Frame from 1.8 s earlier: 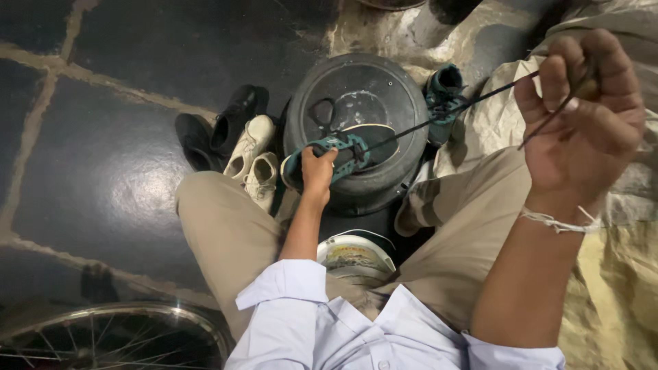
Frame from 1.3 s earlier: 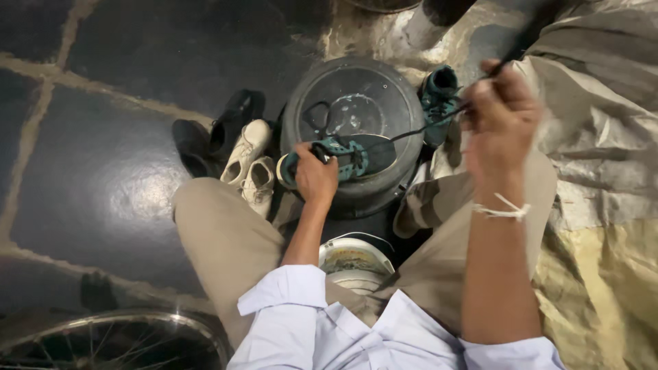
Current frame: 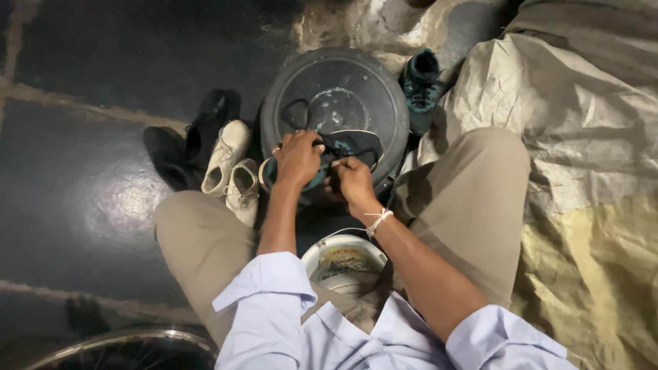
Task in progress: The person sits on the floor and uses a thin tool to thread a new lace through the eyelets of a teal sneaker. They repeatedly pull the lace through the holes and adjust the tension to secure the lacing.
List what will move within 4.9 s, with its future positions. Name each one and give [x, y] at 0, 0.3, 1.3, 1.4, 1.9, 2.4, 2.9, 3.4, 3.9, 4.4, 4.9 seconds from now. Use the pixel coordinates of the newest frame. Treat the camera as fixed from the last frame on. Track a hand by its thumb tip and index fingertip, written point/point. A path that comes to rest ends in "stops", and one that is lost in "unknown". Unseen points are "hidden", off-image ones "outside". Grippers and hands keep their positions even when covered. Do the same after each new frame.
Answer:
left hand: [321, 148]/[319, 142] [323, 148]/[320, 142] [324, 150]/[322, 143] [325, 151]/[324, 145] [326, 148]/[323, 140] [325, 146]/[320, 139] [324, 142]/[316, 136] [323, 144]/[317, 137] [326, 139]/[326, 143] [322, 142]/[322, 142] [313, 133]/[311, 134]
right hand: [335, 162]/[331, 165] [333, 159]/[329, 161] [336, 158]/[331, 163] [335, 157]/[331, 162] [338, 158]/[334, 157] [339, 158]/[334, 158] [339, 155]/[334, 157] [339, 154]/[333, 156] [340, 154]/[339, 153] [351, 147]/[353, 151] [360, 151]/[366, 146]

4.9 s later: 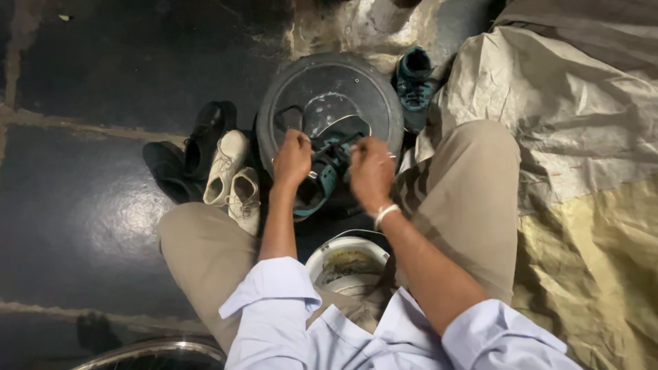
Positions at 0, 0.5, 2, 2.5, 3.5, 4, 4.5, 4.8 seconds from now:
teal and black sneaker: [329, 166] [323, 160] [344, 109] [327, 109] [319, 121] [301, 161] [301, 166] [303, 171]
black shoelace: [331, 148] [323, 144] [310, 147] [302, 145] [305, 133] [310, 147] [313, 156] [313, 161]
left hand: [305, 139]/[304, 140] [290, 134]/[294, 134] [280, 178]/[274, 168] [274, 178]/[270, 160] [321, 180]/[322, 185] [303, 154]/[290, 144] [290, 164]/[291, 161] [300, 179]/[298, 162]
right hand: [352, 153]/[358, 148] [337, 175]/[346, 159] [399, 142]/[402, 129] [386, 150]/[387, 135] [345, 160]/[355, 149] [302, 192]/[315, 178] [347, 153]/[356, 133] [347, 152]/[354, 138]

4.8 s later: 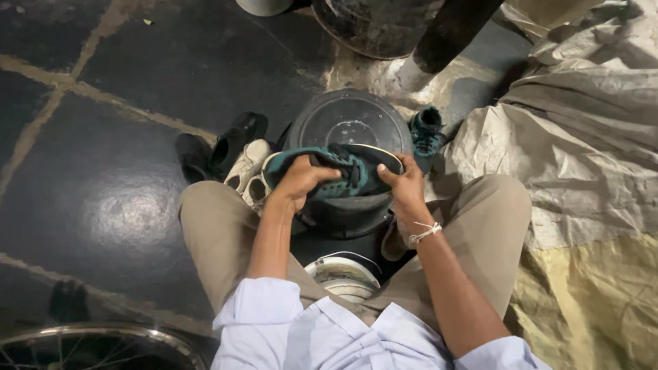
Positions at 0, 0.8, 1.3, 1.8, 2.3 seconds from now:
teal and black sneaker: [336, 171] [338, 199] [343, 199] stops
left hand: [336, 174]/[336, 161] [347, 172]/[348, 176] [345, 177]/[346, 179] stops
right hand: [378, 166]/[385, 157] [350, 179]/[345, 175] [351, 171]/[357, 171] [358, 168]/[363, 166] [357, 168]/[366, 169]

